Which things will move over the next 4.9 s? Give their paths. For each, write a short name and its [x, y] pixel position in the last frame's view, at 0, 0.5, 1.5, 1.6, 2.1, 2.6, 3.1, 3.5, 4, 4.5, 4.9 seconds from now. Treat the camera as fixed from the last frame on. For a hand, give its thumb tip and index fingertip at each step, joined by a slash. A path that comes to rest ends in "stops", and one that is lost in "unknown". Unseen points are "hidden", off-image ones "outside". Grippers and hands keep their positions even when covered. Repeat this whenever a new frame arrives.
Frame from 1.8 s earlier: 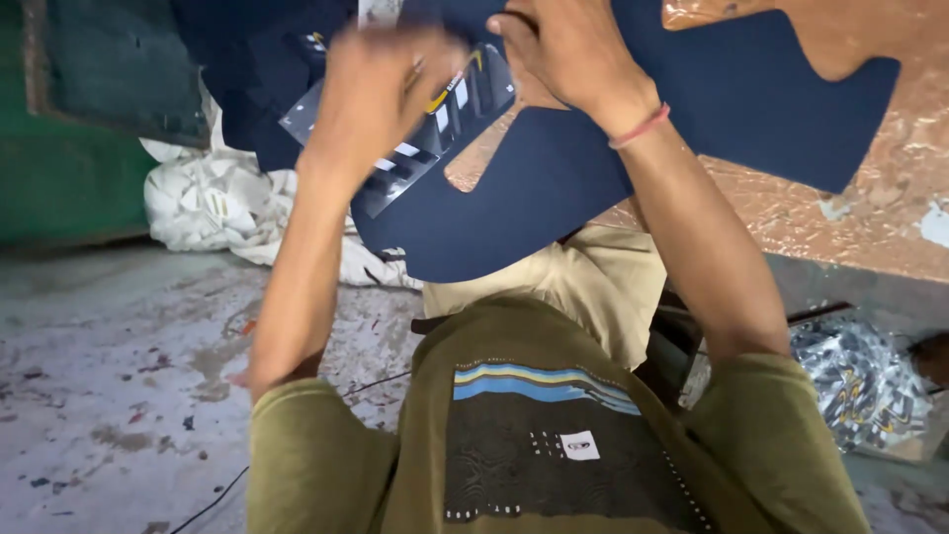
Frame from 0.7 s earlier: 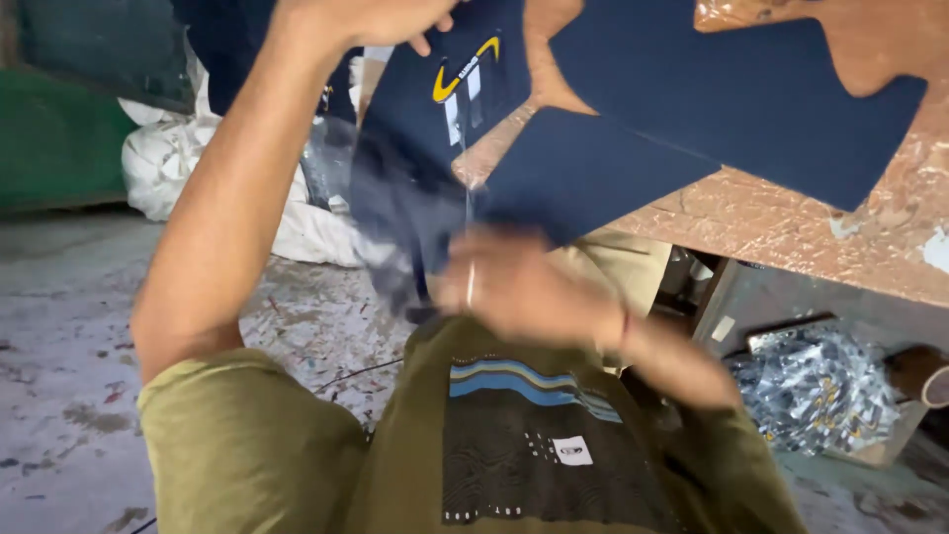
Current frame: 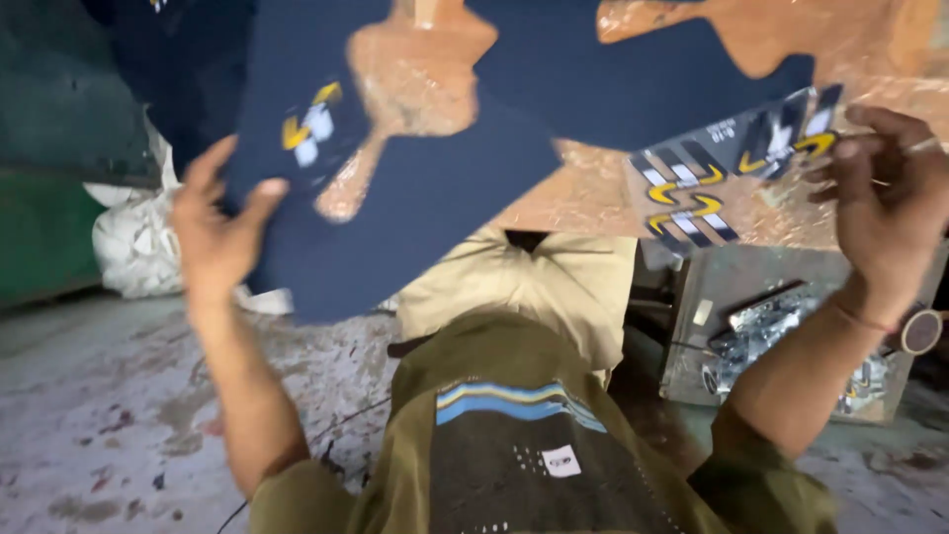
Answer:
navy fabric shoe upper: [383, 200] [295, 70] hidden hidden hidden hidden hidden hidden hidden hidden hidden
navy fabric shoe upper: [608, 82] [608, 82] [430, 168] [412, 171] [456, 161] [380, 186] stops
navy fabric shoe upper: hidden hidden hidden hidden hidden [612, 145] [611, 54] [622, 63] [632, 69] [620, 60] [632, 73]
clear logo transfer sheet: [734, 171] [872, 166] outside outside outside outside outside outside [936, 276] [678, 61] outside
clear logo transfer sheet: hidden outside [403, 21] [379, 31] [394, 40] [368, 44] stops
left hand: [277, 186]/[224, 137] [290, 76]/[256, 52] [365, 52]/outside [345, 75]/outside [519, 68]/outside [645, 102]/outside outside outside [637, 68]/outside [641, 67]/outside [639, 67]/outside
right hand: [856, 152]/[864, 131] [800, 219]/[824, 215] outside outside outside [660, 257]/[662, 217] [749, 4]/outside outside outside [738, 89]/[757, 29] outside

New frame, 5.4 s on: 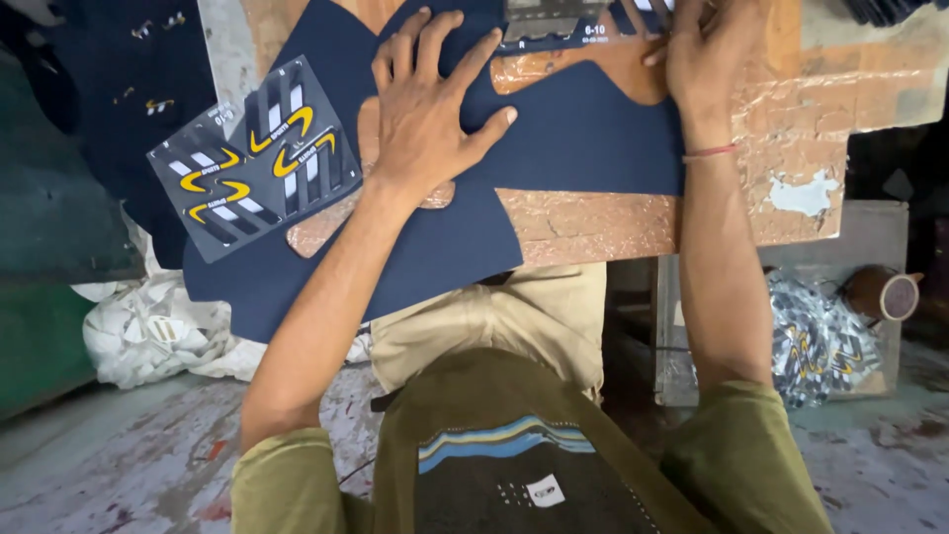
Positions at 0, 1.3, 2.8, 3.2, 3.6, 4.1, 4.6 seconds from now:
navy fabric shoe upper: [497, 119] [509, 117] [528, 108] [517, 98] stops
left hand: [507, 111]/[494, 32] [511, 114]/[504, 34] [522, 176]/[570, 99] [549, 179]/[577, 109] [553, 177]/[578, 106] [551, 183]/[573, 84] [534, 179]/[574, 86]
right hand: outside [689, 1]/[690, 4] [569, 202]/[557, 160] [728, 183]/[766, 136] [676, 168]/[702, 133] [603, 180]/[601, 160] [571, 187]/[566, 165]

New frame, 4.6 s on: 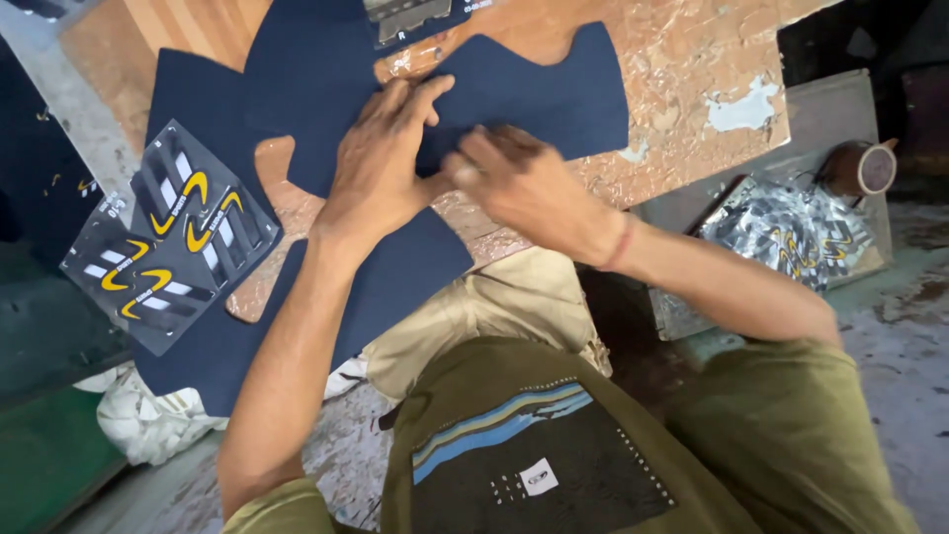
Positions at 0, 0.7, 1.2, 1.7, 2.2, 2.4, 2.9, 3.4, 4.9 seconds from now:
navy fabric shoe upper: [389, 107] [391, 110] [387, 107] [385, 104] [385, 110] [378, 111] [391, 133] stops
left hand: [444, 181]/[447, 80] [465, 180]/[447, 82] [464, 174]/[447, 76] [454, 180]/[396, 34] [457, 183]/[396, 36] [456, 182]/[405, 45] [499, 208]/[489, 175] [481, 207]/[468, 198] [440, 199]/[425, 185]
right hand: [486, 178]/[470, 159] [609, 121]/[633, 65] [509, 144]/[497, 110] [520, 125]/[532, 96] [482, 117]/[480, 86] [565, 118]/[577, 103] [530, 183]/[550, 146] [506, 197]/[520, 162] [529, 157]/[532, 138]

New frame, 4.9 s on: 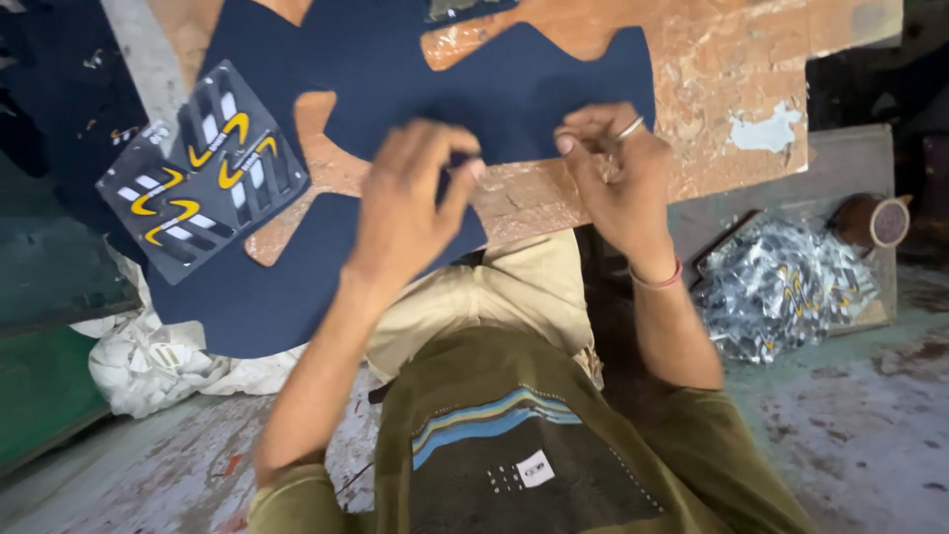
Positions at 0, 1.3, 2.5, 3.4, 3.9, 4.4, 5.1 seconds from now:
left hand: [478, 167]/[467, 151] [462, 162]/[444, 72] [460, 164]/[445, 74] [460, 162]/[428, 101] [456, 162]/[421, 108] [454, 163]/[424, 104] [401, 163]/[384, 93]
right hand: [570, 141]/[576, 122] [628, 139]/[613, 121] [596, 170]/[613, 126] [582, 105]/[585, 102] [644, 114]/[646, 107] [697, 99]/[701, 64] [630, 131]/[640, 141]

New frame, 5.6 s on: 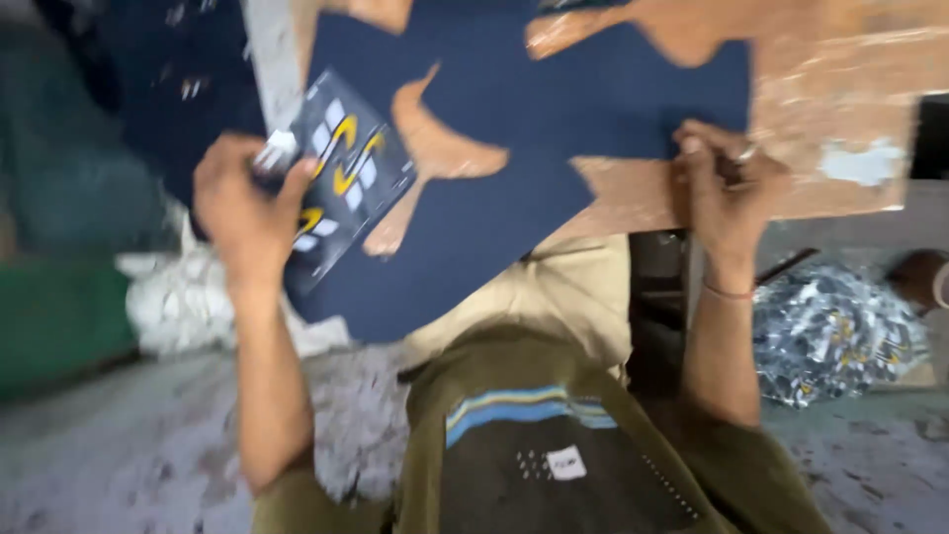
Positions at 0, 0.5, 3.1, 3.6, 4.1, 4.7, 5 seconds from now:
navy fabric shoe upper: [408, 260] [361, 294] hidden hidden hidden hidden hidden
navy fabric shoe upper: [541, 89] [541, 89] [395, 252] [365, 275] [372, 279] [376, 264] [376, 264]
navy fabric shoe upper: hidden hidden hidden hidden hidden [555, 201] [563, 141]
clear logo transfer sheet: [578, 6] hidden [380, 110] [352, 140] stops
clear logo transfer sheet: [329, 178] [228, 265] [808, 174] stops
left hand: [309, 167]/[268, 164] [338, 273]/[346, 252] [303, 129]/[275, 107] [280, 181]/[263, 133] [291, 179]/[274, 140] [554, 155]/[505, 47] [527, 96]/outside
right hand: [693, 139]/[688, 131] [351, 142]/[352, 116] [764, 147]/[768, 133] unknown

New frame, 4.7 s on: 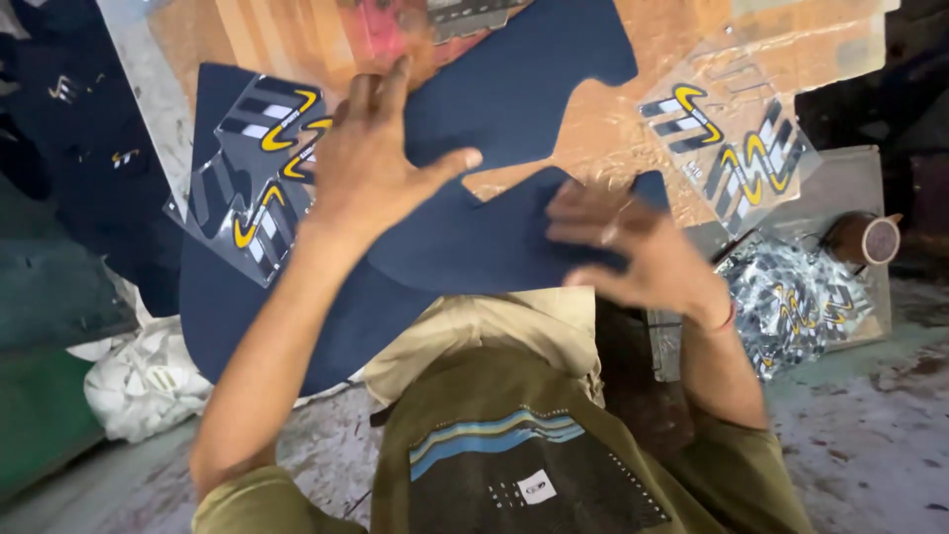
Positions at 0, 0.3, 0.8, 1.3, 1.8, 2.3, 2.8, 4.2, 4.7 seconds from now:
navy fabric shoe upper: [297, 304] [297, 304] [297, 304] [297, 304] [297, 304] [297, 304] [297, 304] [402, 330] [423, 297]
navy fabric shoe upper: [460, 215] [456, 155] [439, 133] [450, 141] [462, 129] [453, 132] [448, 124] [511, 170] [511, 170]
clear logo transfer sheet: [267, 171] [267, 171] [267, 171] [267, 171] [267, 171] [267, 171] [267, 171] [402, 213] hidden
clear logo transfer sheet: [727, 145] [727, 145] [727, 145] [744, 156] [436, 118] [529, 35] [500, 46] hidden hidden
left hand: [476, 161]/[410, 59] [445, 105]/[382, 3] [440, 56]/outside [452, 127]/[434, 67] [462, 153]/[439, 54] [461, 130]/[416, 58] [459, 131]/[428, 51] [316, 262]/[279, 219] unknown
right hand: [561, 260]/[551, 202] [532, 95]/[559, 23] [553, 27]/[583, 3] [773, 195]/[819, 192] [531, 140]/[524, 89] outside/[607, 7] [628, 1]/[610, 10] [459, 239]/[517, 97] [390, 139]/[393, 130]

